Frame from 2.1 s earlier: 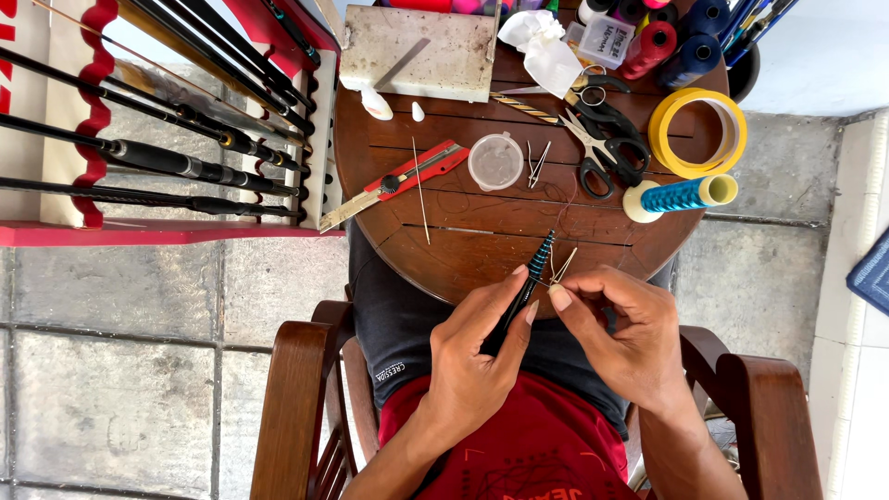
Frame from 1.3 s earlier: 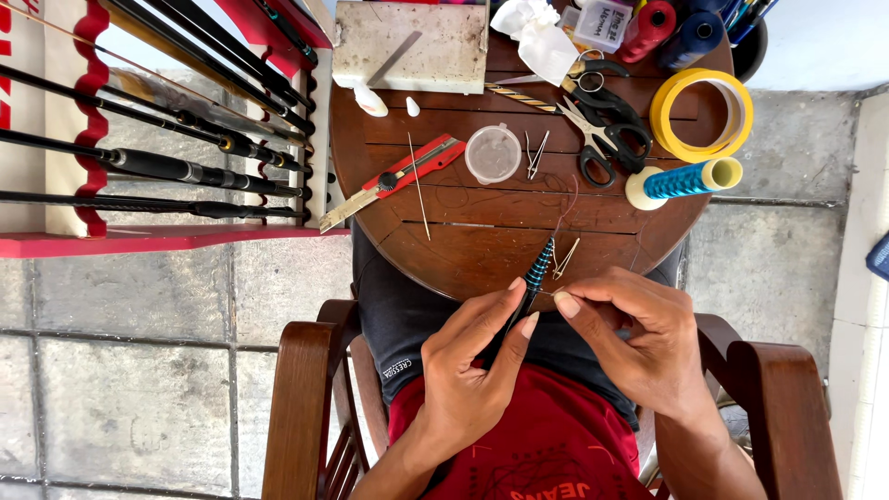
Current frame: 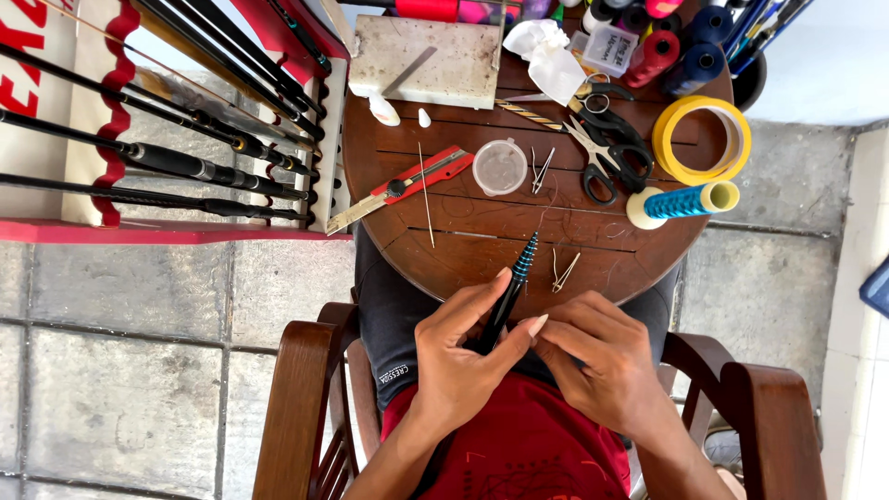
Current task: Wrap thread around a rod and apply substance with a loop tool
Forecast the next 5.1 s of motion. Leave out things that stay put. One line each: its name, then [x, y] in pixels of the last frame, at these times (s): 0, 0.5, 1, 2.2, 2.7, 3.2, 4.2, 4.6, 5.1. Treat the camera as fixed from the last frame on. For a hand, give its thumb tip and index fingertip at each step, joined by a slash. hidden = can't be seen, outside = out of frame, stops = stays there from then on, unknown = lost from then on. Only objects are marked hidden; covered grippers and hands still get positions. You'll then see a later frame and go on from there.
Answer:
black telescopic fishing rod with blue wraps: [501, 310] [502, 303] [512, 318] [466, 310] [470, 319] [455, 297] [449, 280] [458, 283] [488, 304]
thin applicator stick: [425, 194] [425, 194] [425, 194] [425, 194] [421, 188] [471, 192] [535, 200] [540, 202] [578, 318]
blue thread strand: [528, 311] [532, 304] [536, 296] [502, 277] stops
left hand: [533, 320]/[509, 272] [511, 306]/[505, 270] [519, 321]/[513, 283] [480, 312]/[469, 277] [482, 316]/[473, 280] [466, 304]/[455, 270] [462, 288]/[447, 252] [468, 292]/[456, 256] [497, 309]/[489, 270]
right hand: [531, 331]/[536, 336] [518, 340]/[524, 341] [560, 315]/[545, 297] [523, 203]/[518, 197] [414, 219]/[437, 209] [472, 212]/[479, 216] [541, 203]/[547, 209] [551, 209]/[555, 217] [587, 322]/[593, 330]

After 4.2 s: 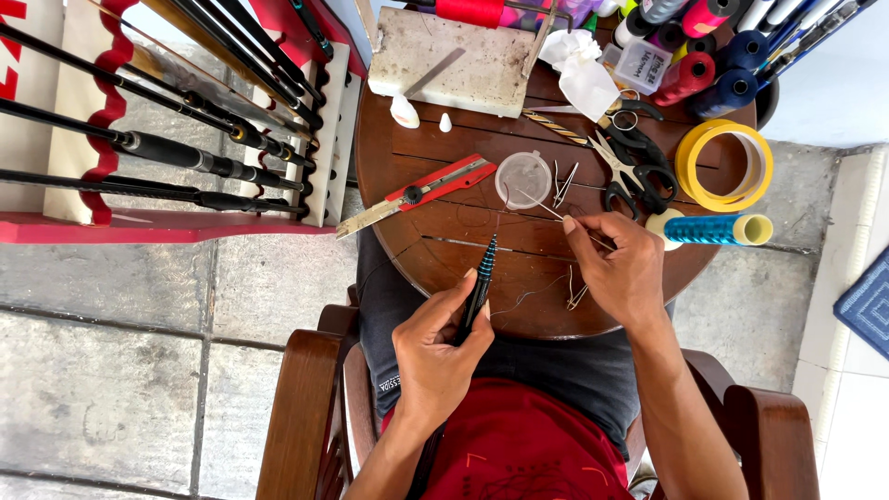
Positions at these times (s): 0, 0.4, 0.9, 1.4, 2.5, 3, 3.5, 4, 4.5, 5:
black telescopic fishing rod with blue wraps: [475, 301] [486, 306] [522, 333] [526, 338] [516, 348] [508, 341] [512, 335] [544, 352] [531, 349] [528, 348]
thin applicator stick: [564, 219] [571, 224] [616, 354] [616, 355] [506, 230] [447, 204] stops
metal nail clipper: [576, 293] [576, 293] [576, 293] [576, 293] [576, 293] [576, 293] [576, 293] [584, 290] [649, 360] [567, 319]
left hand: [487, 310]/[475, 272] [495, 315]/[486, 278] [529, 337]/[527, 299] [533, 341]/[532, 304] [528, 345]/[523, 311] [518, 339]/[514, 304] [524, 342]/[517, 303] [553, 360]/[540, 305] [558, 359]/[541, 303] [547, 359]/[541, 310]
right hand: [568, 222]/[572, 228] [581, 231]/[583, 238] [622, 356]/[627, 364] [621, 357]/[624, 365] [502, 224]/[513, 238] [444, 209]/[471, 224] [660, 270]/[655, 292] [566, 289]/[583, 280] [642, 359]/[640, 368] [596, 350]/[562, 294]

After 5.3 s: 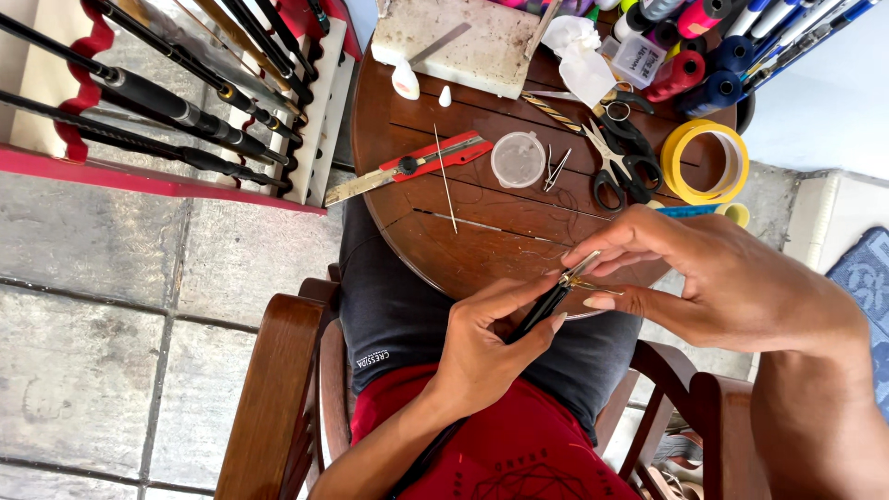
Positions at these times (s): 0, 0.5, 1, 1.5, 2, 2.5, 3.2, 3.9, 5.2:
black telescopic fishing rod with blue wraps: [536, 312] [542, 310] [545, 309] [537, 310] [506, 290] [532, 310] [514, 318] [511, 317] [523, 334]
metal nail clipper: [582, 272] [591, 269] [598, 269] [607, 239] [583, 285] stops
blue thread strand: hidden hidden hidden hidden hidden hidden [572, 313] [592, 323] [599, 335]
left hand: [556, 319]/[556, 274] [564, 317]/[565, 272] [567, 315]/[568, 270] [563, 313]/[546, 245] [532, 297]/[512, 269] [548, 323]/[534, 300] [543, 332]/[519, 309] [530, 331]/[517, 312] [537, 342]/[530, 337]
right hand: [604, 308]/[575, 259] [611, 304]/[584, 258] [619, 300]/[592, 261] [625, 277]/[613, 232] [572, 274]/[589, 274] [598, 298]/[586, 260] [618, 332]/[621, 349] [662, 347]/[678, 369] [660, 353]/[680, 384]

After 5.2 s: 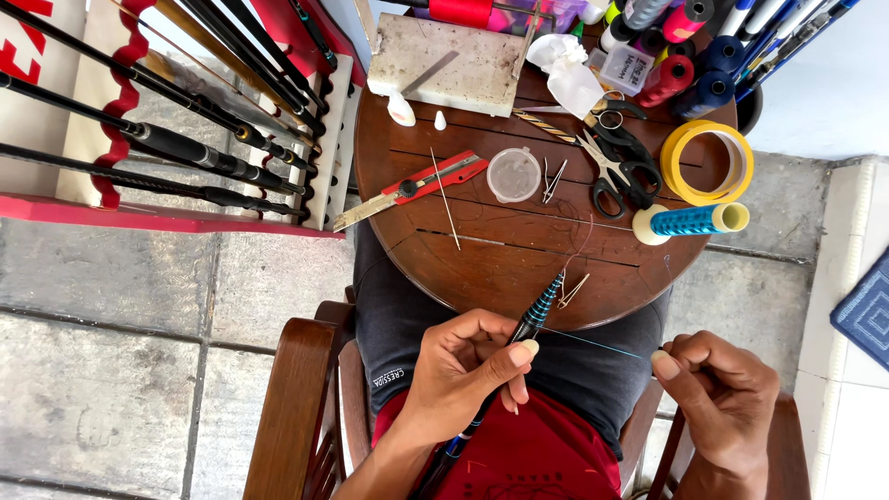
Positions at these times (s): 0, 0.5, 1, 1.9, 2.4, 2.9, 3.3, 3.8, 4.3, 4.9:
left hand: [528, 353]/[522, 348] [527, 351]/[539, 343] [533, 356]/[540, 361] [524, 341]/[534, 338] [522, 342]/[539, 342] [521, 341]/[541, 343] [529, 352]/[515, 340] [524, 346]/[523, 349] [534, 358]/[515, 363] [533, 357]/[526, 347]
right hand: [658, 359]/[681, 389] [651, 358]/[677, 394] [647, 360]/[676, 397] [661, 382]/[688, 414] [652, 375]/[683, 411] [652, 369]/[681, 404] [654, 360]/[681, 392] [642, 354]/[665, 384] [638, 356]/[661, 383] [629, 351]/[652, 377]

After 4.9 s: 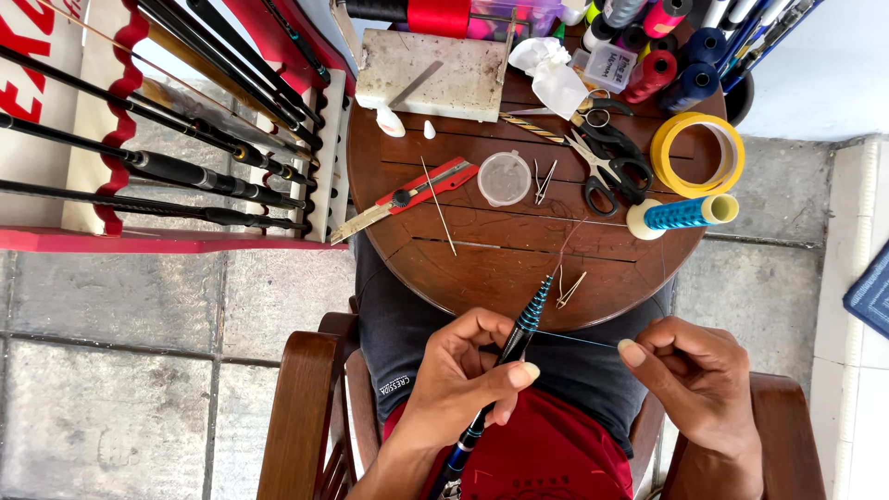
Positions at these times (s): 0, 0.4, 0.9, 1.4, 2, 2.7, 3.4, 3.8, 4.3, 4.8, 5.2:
black telescopic fishing rod with blue wraps: [510, 351] [517, 355] [524, 344] [533, 347] [536, 348] [538, 350] [543, 353] [550, 353] [550, 350] [549, 342] [544, 332]
blue thread strand: [578, 339] [579, 335] [578, 334] [586, 335] [586, 335] [583, 338] [589, 340] [591, 337] [592, 337] [590, 327] [586, 320]
left hand: [527, 358]/[521, 349] [518, 339]/[545, 355] [541, 353]/[524, 350] [551, 357]/[537, 346] [558, 361]/[539, 345] [553, 350]/[554, 347] [557, 352]/[568, 343] [566, 349]/[572, 351] [573, 355]/[570, 345] [584, 344]/[586, 343] [585, 322]/[542, 357]
right hand: [625, 347]/[649, 372] [622, 342]/[647, 370] [622, 341]/[647, 370] [624, 341]/[653, 369] [616, 340]/[645, 368] [610, 348]/[637, 374] [613, 346]/[638, 371] [610, 339]/[632, 364] [611, 340]/[612, 329] [607, 336]/[617, 326] [599, 330]/[610, 323]

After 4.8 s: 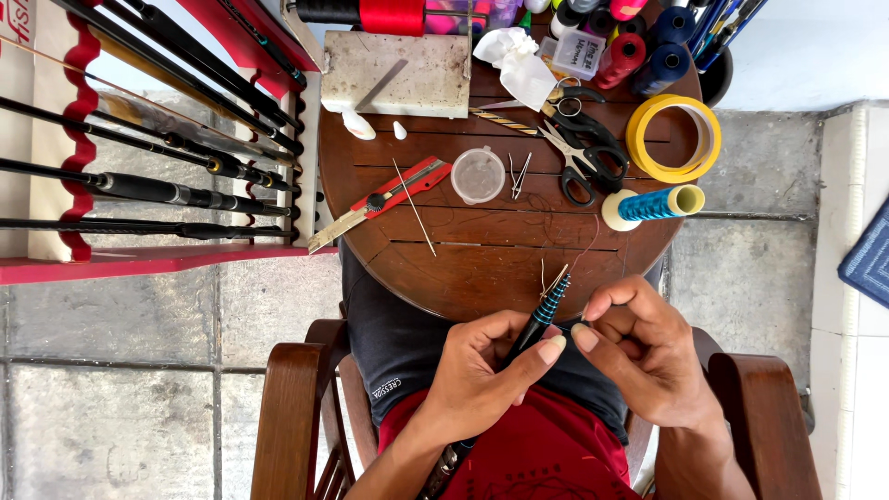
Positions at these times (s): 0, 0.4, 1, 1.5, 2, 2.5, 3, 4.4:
black telescopic fishing rod with blue wraps: [521, 344] [515, 335] [496, 328] [474, 348] [467, 339] [429, 312] [433, 309] [455, 337]
thin applicator stick: [414, 207] [414, 207] [414, 207] [414, 207] [410, 208] [523, 198] [522, 205] [551, 348]
blue thread strand: [567, 324] [564, 316] hidden hidden hidden [437, 280] stops
left hand: [555, 345]/[558, 342] [555, 322]/[514, 361] [522, 313]/[488, 351] [502, 327]/[472, 361] [489, 325]/[464, 357] [455, 296]/[444, 334] [451, 290]/[457, 321] [477, 324]/[466, 346]
right hand: [580, 333]/[589, 323] [573, 328]/[582, 320] [561, 293]/[555, 274] [423, 239]/[411, 227] [420, 224]/[433, 220] [527, 201]/[529, 208] [531, 207]/[533, 213] [560, 349]/[568, 342]

